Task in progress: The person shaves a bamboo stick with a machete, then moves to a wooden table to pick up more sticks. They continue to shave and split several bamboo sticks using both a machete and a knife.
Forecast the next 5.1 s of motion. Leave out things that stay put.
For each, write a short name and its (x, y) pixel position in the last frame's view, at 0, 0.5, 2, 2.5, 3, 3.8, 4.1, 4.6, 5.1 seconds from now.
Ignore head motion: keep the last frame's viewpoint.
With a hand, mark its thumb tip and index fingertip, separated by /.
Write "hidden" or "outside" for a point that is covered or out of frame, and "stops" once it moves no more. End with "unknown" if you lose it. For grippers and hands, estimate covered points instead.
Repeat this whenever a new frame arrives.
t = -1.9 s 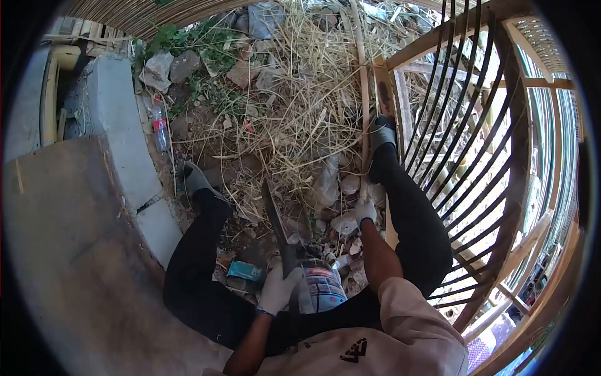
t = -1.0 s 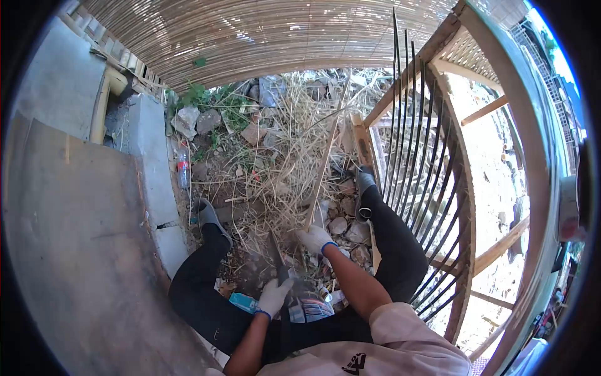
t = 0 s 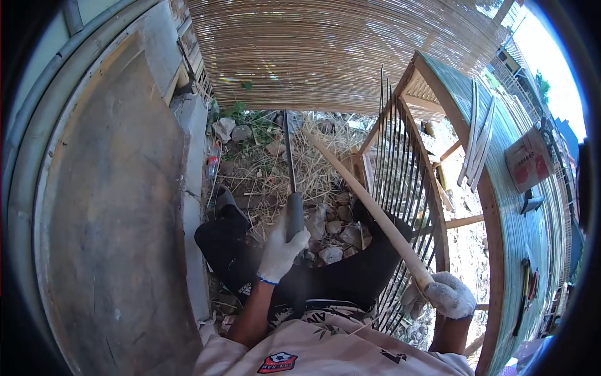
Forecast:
machete with dark handle: (293, 186) (343, 140) (334, 74) (318, 187) (316, 204) (289, 180) (291, 195) (289, 194) (283, 196)
long split bamboo stick: (368, 202) (371, 189) (235, 174) (237, 131) (280, 136) (283, 112) (300, 106) (278, 118) (251, 136)
left hand: (307, 232)/(291, 202) (342, 209)/(322, 154) (207, 172)/(191, 156) (181, 65)/(174, 53) (208, 28)/(218, 50) (239, 24)/(240, 50) (266, 19)/(269, 42) (238, 30)/(226, 33) (188, 45)/(178, 39)
right hand: (429, 286)/(409, 298) (381, 168)/(358, 195) (326, 66)/(324, 71) (316, 204)/(312, 208) (315, 221)/(314, 227) (298, 200)/(295, 198) (295, 210)/(296, 212) (295, 211)/(296, 216) (290, 213)/(293, 216)

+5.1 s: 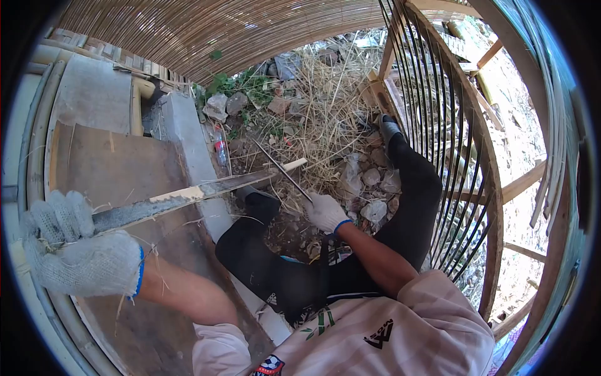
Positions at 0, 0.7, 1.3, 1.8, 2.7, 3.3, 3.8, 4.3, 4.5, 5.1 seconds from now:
machete with dark handle: (292, 182) (279, 183) (292, 184) (280, 192) (299, 184) (303, 181) (292, 180) (316, 178) (306, 177) (325, 183)
long split bamboo stick: (183, 196) (188, 201) (180, 200) (179, 224) (181, 219) (180, 196) (186, 197) (182, 195) (179, 201) (181, 190)
left hand: (43, 235)/(43, 199) (40, 254)/(37, 217) (41, 257)/(54, 234) (62, 283)/(58, 257) (48, 271)/(55, 251) (27, 248)/(39, 228) (21, 228)/(37, 217) (22, 205)/(39, 209) (24, 211)/(41, 213) (18, 190)/(37, 191)
right hand: (305, 202)/(310, 201) (302, 207)/(306, 203) (303, 202)/(308, 201) (302, 213)/(308, 211) (307, 202)/(314, 206) (313, 202)/(319, 201) (311, 195)/(316, 195) (326, 191)/(330, 191) (315, 189)/(320, 189) (329, 188)/(334, 190)

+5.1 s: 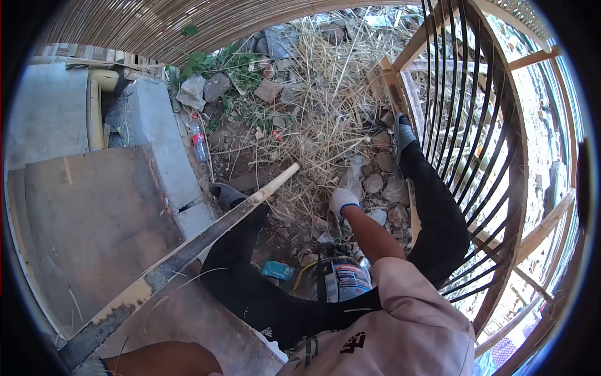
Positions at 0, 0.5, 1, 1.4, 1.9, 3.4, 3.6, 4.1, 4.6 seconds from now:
machete with dark handle: (321, 188) (312, 191) (295, 214) (278, 212) (278, 208) (314, 185) (320, 188) (325, 184) (300, 187)
long split bamboo stick: (150, 282) (158, 310) (154, 304) (159, 295) (155, 305) (155, 285) (151, 286) (134, 329) (180, 370)
right hand: (325, 195)/(330, 197) (322, 209)/(325, 208) (303, 235)/(311, 224) (296, 228)/(299, 228) (300, 227)/(300, 227) (325, 201)/(327, 205) (331, 199)/(334, 205) (330, 198)/(340, 198) (296, 189)/(271, 188)

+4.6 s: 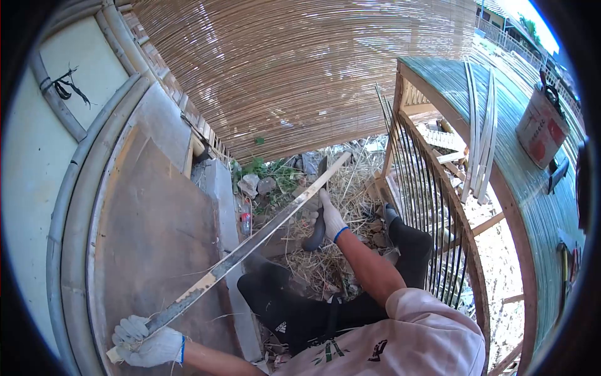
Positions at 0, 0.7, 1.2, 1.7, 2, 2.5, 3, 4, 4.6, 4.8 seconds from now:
machete with dark handle: (322, 196) (353, 70) (312, 80) (300, 180) (303, 184) (295, 219) (288, 216) (276, 232) (278, 244) (277, 250)
long split bamboo stick: (225, 265) (300, 135) (289, 104) (295, 184) (301, 190) (268, 223) (264, 221) (279, 216) (271, 229) (262, 235)
left hand: (121, 345)/(129, 342) (224, 278)/(238, 273) (192, 218)/(185, 196) (235, 224)/(237, 224) (292, 253)/(282, 254) (227, 204)/(201, 172) (208, 180)/(230, 179) (180, 188)/(212, 213) (158, 221)/(193, 233) (162, 232)/(192, 247)
right hand: (321, 190)/(308, 201) (333, 73)/(316, 80) (292, 123)/(293, 124) (302, 207)/(304, 207) (309, 211)/(311, 211) (289, 229)/(286, 218) (283, 228)/(281, 217) (302, 266)/(299, 266) (299, 269)/(299, 269) (298, 271)/(301, 271)

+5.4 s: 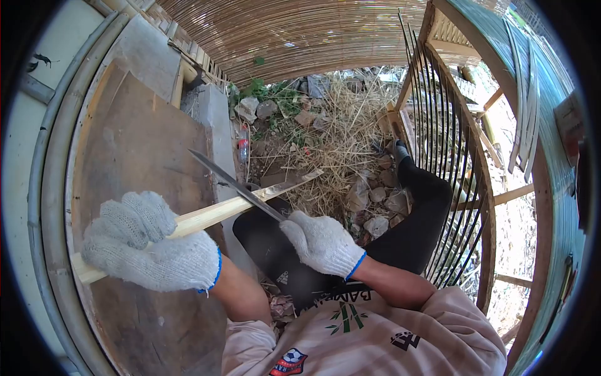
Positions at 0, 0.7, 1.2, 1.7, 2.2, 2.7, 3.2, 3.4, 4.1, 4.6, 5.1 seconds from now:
machete with dark handle: (258, 203) (259, 197) (257, 204) (276, 185) (273, 181) (301, 174) (310, 176) (322, 177) (320, 176) (261, 189) (271, 185)
long split bamboo stick: (224, 211) (229, 209) (232, 213) (238, 204) (261, 166) (266, 159) (259, 163) (258, 175) (250, 140) (237, 162) (239, 168)
left hand: (97, 235)/(126, 244) (103, 257)/(137, 253) (102, 265)/(133, 261) (118, 276)/(134, 219) (156, 183)/(175, 167) (176, 148)/(138, 151) (129, 190)/(134, 146) (115, 174)/(123, 161) (128, 138)/(153, 136) (128, 178)/(155, 181) (128, 203)/(116, 174)
right hand: (287, 232)/(289, 230) (285, 224)/(284, 223) (283, 231)/(290, 230) (299, 213)/(299, 211) (293, 200)/(301, 204) (315, 188)/(319, 193) (320, 188)/(322, 191) (332, 185)/(336, 191) (327, 180)/(336, 194) (284, 208)/(292, 218) (290, 199)/(296, 209)

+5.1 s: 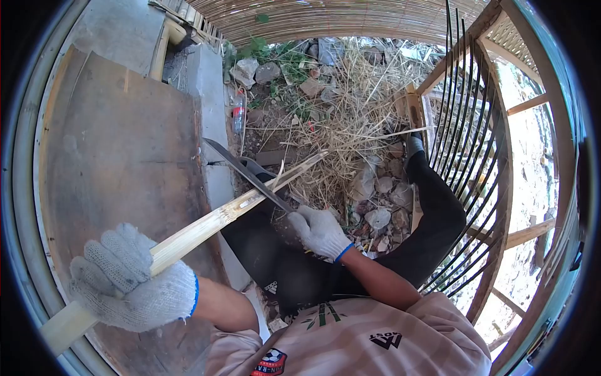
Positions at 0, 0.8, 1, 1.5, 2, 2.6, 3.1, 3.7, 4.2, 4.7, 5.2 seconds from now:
machete with dark handle: (269, 193) (288, 179) (311, 173) (324, 168) (336, 164) (295, 181) (278, 214) (298, 182) (321, 167) (336, 166) (296, 184)
long split bamboo stick: (225, 214) (226, 199) (238, 189) (243, 173) (248, 156) (243, 232) (248, 287) (259, 241) (255, 197) (258, 188) (222, 238)
left hand: (101, 308)/(73, 263) (68, 267)/(65, 229) (58, 240)/(82, 235) (42, 198)/(73, 223) (32, 172)/(73, 205) (66, 279)/(115, 283) (125, 354)/(160, 342) (118, 343)/(143, 330) (105, 330)/(79, 260) (58, 295)/(95, 284) (69, 324)/(100, 261)
right hand: (291, 215)/(297, 221) (308, 195)/(314, 199) (328, 188)/(333, 195) (338, 180)/(343, 188) (348, 172)/(348, 195) (315, 218)/(316, 211) (308, 246)/(309, 244) (317, 198)/(317, 205) (332, 181)/(334, 193) (345, 168)/(342, 188) (320, 223)/(310, 199)

